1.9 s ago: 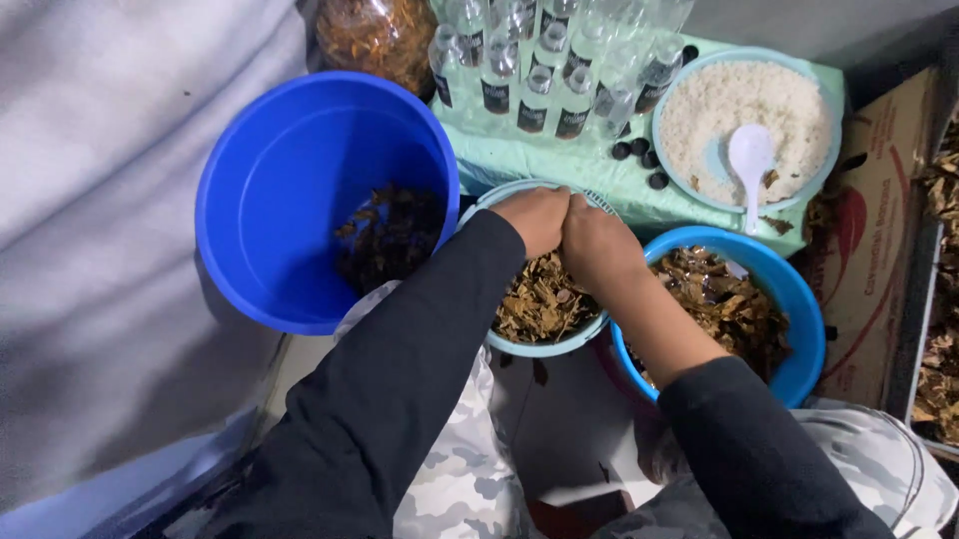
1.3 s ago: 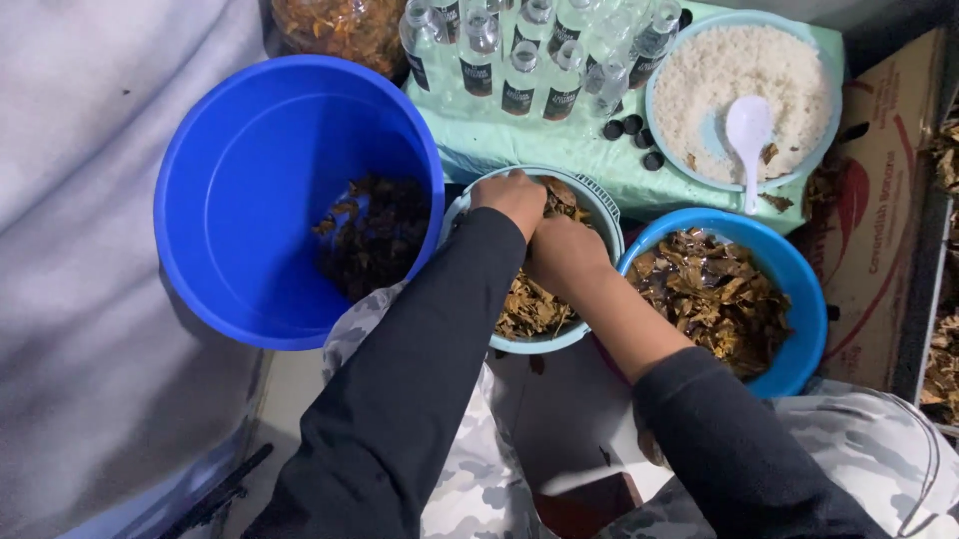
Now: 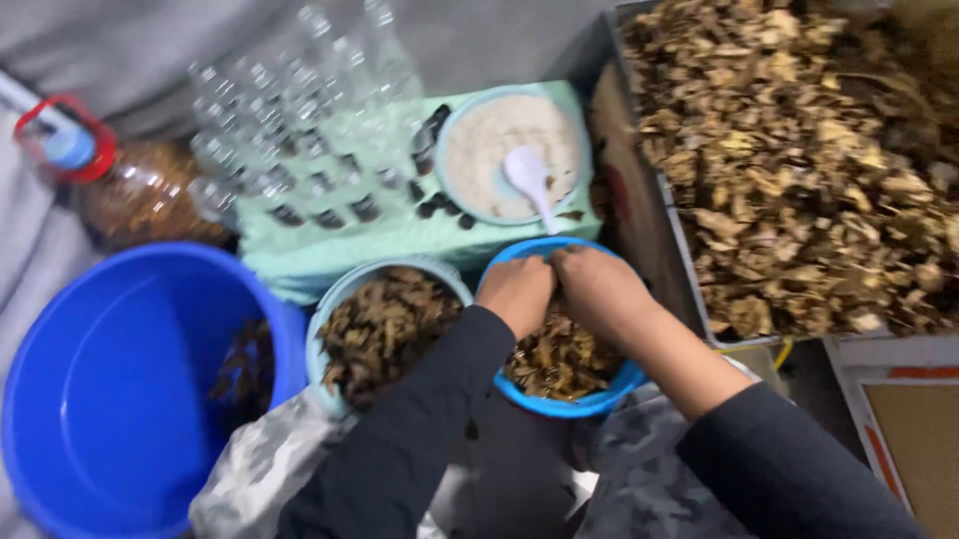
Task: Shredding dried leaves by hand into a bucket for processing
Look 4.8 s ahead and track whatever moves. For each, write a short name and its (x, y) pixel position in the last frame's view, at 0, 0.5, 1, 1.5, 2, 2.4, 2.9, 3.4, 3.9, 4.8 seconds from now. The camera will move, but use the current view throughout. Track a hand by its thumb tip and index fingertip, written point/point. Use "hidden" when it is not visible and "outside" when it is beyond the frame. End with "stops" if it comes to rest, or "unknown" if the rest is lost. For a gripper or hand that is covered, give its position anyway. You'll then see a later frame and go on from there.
handful of dried leaves: hidden hidden (852, 137) (879, 151) (832, 159) (822, 178) (789, 151) (509, 250) (427, 297) (426, 333)
left hand: (534, 289)/(532, 290) (743, 287)/(736, 220) (754, 270)/(731, 200) (795, 232)/(806, 148) (804, 164)/(770, 173) (763, 167)/(763, 177) (809, 125)/(743, 164) (503, 229)/(500, 227) (430, 316)/(409, 276) (402, 326)/(405, 343)
right hand: (570, 288)/(563, 270) (797, 183)/(817, 143) (863, 121)/(875, 121) (880, 135)/(903, 142) (833, 191)/(834, 170) (833, 202)/(832, 202) (755, 173)/(755, 168) (502, 281)/(485, 254) (441, 323)/(419, 307) (432, 339)/(447, 344)

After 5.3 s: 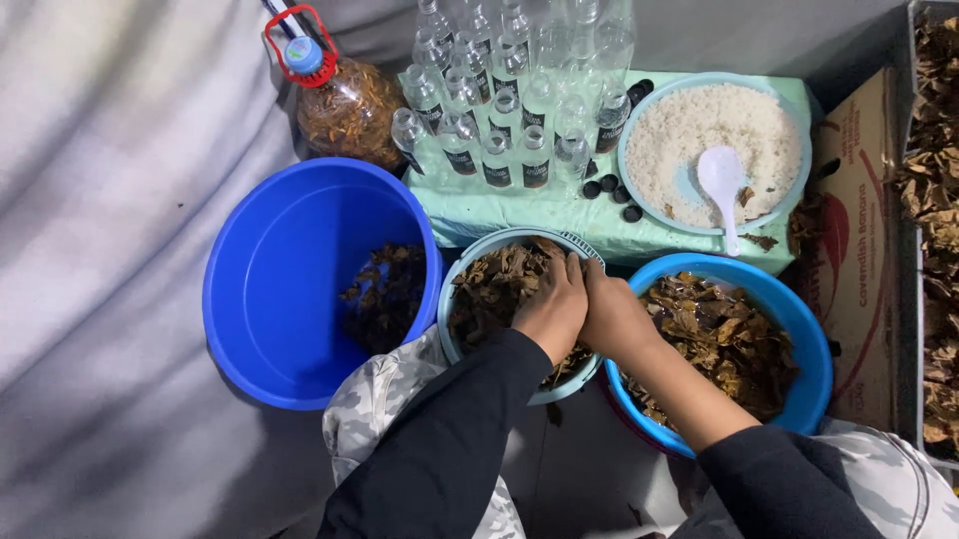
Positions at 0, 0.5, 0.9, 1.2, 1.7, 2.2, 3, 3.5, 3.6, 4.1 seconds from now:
handful of dried leaves: (584, 269) (584, 297) (578, 272) (583, 298) (585, 284) (584, 302) (595, 303) hidden hidden hidden
left hand: (563, 305)/(569, 254) (565, 293)/(560, 313) (565, 310)/(560, 298) (566, 292)/(561, 314) (567, 311)/(560, 302) (569, 300)/(565, 299) (574, 287)/(570, 294) (571, 294)/(574, 276) (572, 299)/(578, 276) (574, 285)/(570, 307)
right hand: (582, 303)/(592, 266) (569, 298)/(585, 315) (591, 300)/(582, 261) (592, 314)/(587, 290) (589, 302)/(588, 276) (585, 312)/(596, 320) (597, 311)/(603, 309) (580, 301)/(588, 291) (588, 298)/(593, 286) (592, 305)/(606, 322)

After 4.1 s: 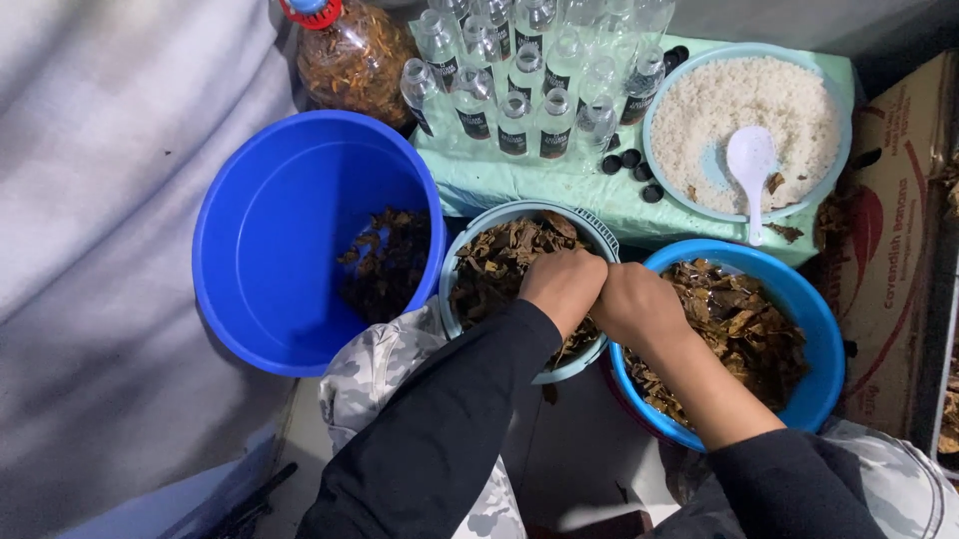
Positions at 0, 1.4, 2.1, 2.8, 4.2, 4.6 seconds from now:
left hand: (582, 267)/(577, 290) (579, 272)/(587, 250) (588, 274)/(602, 244) (594, 279)/(588, 290) (585, 264)/(577, 286) (583, 272)/(581, 271)
right hand: (599, 289)/(612, 307) (607, 279)/(605, 266) (608, 275)/(621, 266) (591, 285)/(595, 282) (590, 285)/(596, 295) (589, 272)/(607, 282)

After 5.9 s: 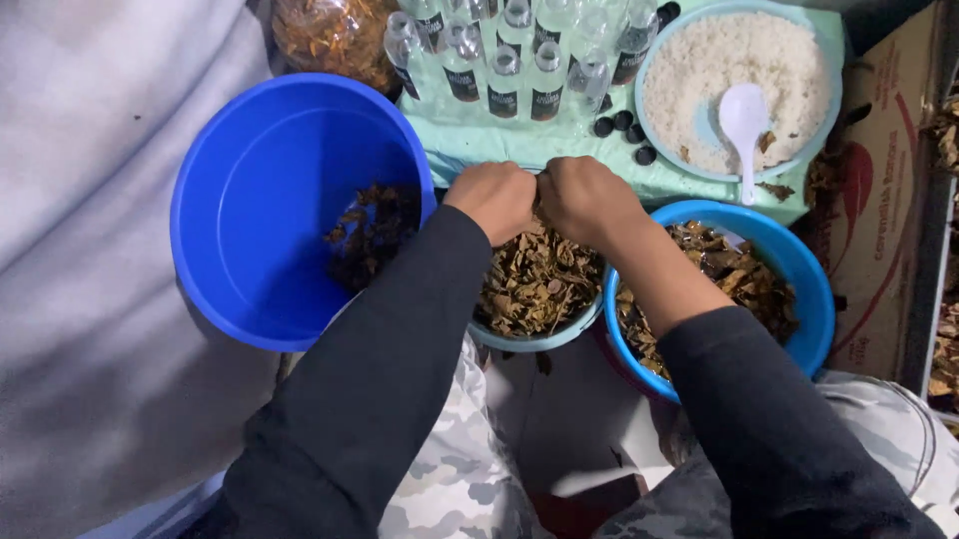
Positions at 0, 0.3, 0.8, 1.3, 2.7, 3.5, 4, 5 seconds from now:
handful of dried leaves: hidden hidden hidden hidden outside outside outside (704, 241)
left hand: (527, 190)/(507, 215) (507, 198)/(513, 182) (527, 224)/(530, 198) (658, 258)/(686, 222) outside outside outside (680, 257)/(695, 226)
right hand: (549, 186)/(561, 196) (550, 199)/(562, 203) (564, 270)/(581, 250) (686, 299)/(686, 290) outside outside outside (688, 258)/(696, 238)

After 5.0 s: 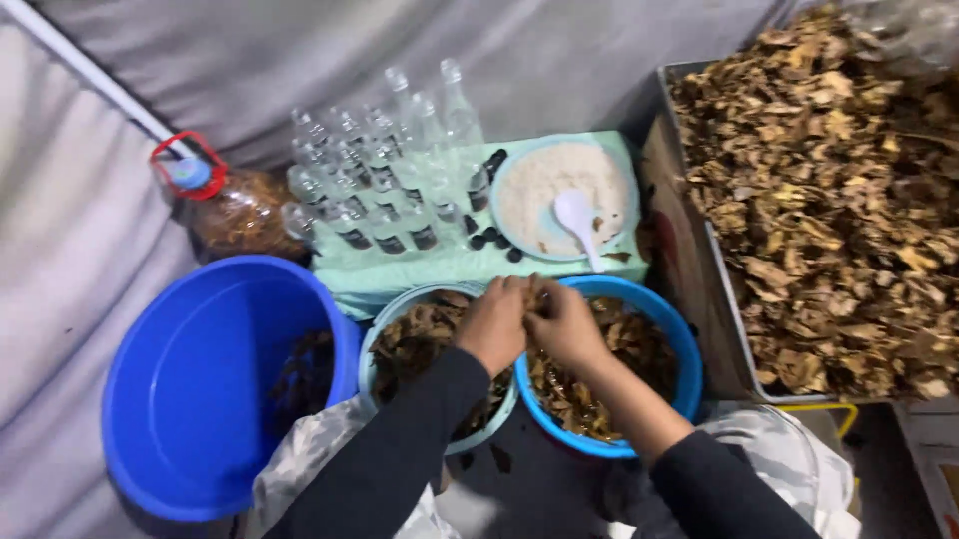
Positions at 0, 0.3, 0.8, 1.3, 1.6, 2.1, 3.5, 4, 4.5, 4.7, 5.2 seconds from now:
handful of dried leaves: (532, 302) (459, 348) (466, 332) (463, 337) (459, 338) (461, 348) (450, 332) (463, 341) (453, 339) (461, 341) (463, 347)
left hand: (513, 320)/(519, 294) (446, 363)/(441, 335) (444, 354)/(450, 351) (443, 355)/(448, 301) (441, 353)/(445, 337) (443, 342)/(444, 354) (432, 331)/(433, 338) (444, 337)/(446, 347) (433, 332)/(428, 346) (442, 339)/(439, 357) (445, 353)/(443, 359)
right hand: (530, 318)/(532, 301) (461, 354)/(452, 353) (458, 348)/(454, 314) (475, 360)/(453, 312) (472, 353)/(466, 341) (462, 355)/(474, 354) (459, 353)/(451, 323) (466, 341)/(470, 354) (453, 364)/(457, 349) (463, 359)/(466, 356) (477, 344)/(479, 341)

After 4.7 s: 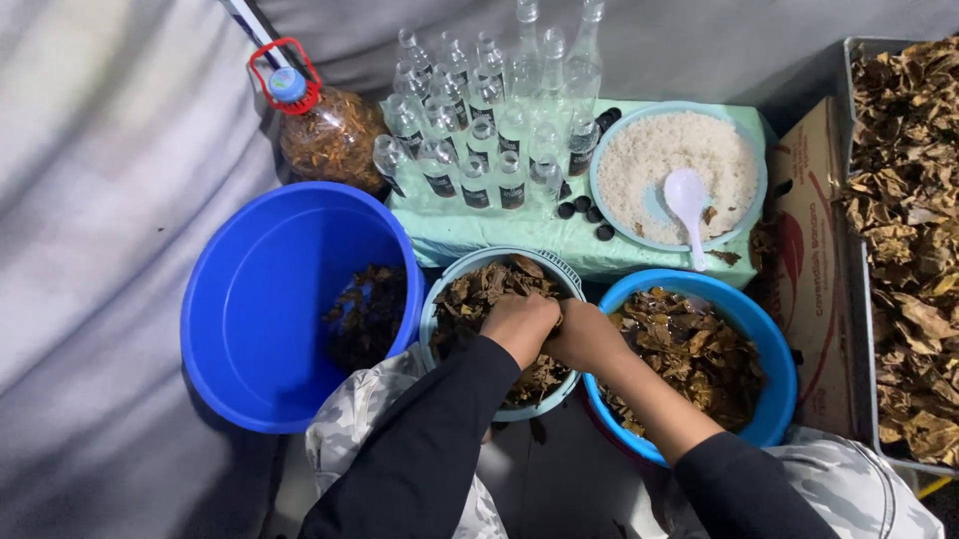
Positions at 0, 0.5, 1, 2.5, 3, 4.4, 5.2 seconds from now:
handful of dried leaves: (557, 320) (556, 326) (561, 319) (539, 314) (555, 320) (539, 313) (557, 311)
left hand: (537, 314)/(533, 333) (537, 329)/(536, 335) (539, 305)/(535, 322) (525, 311)/(518, 324) (534, 309)/(532, 321) (529, 312)/(519, 325) (528, 310)/(534, 303)
right hand: (554, 339)/(557, 336) (569, 325)/(571, 323) (562, 330)/(565, 334) (558, 324)/(546, 302) (559, 318)/(559, 327) (545, 325)/(552, 302) (564, 316)/(561, 302)

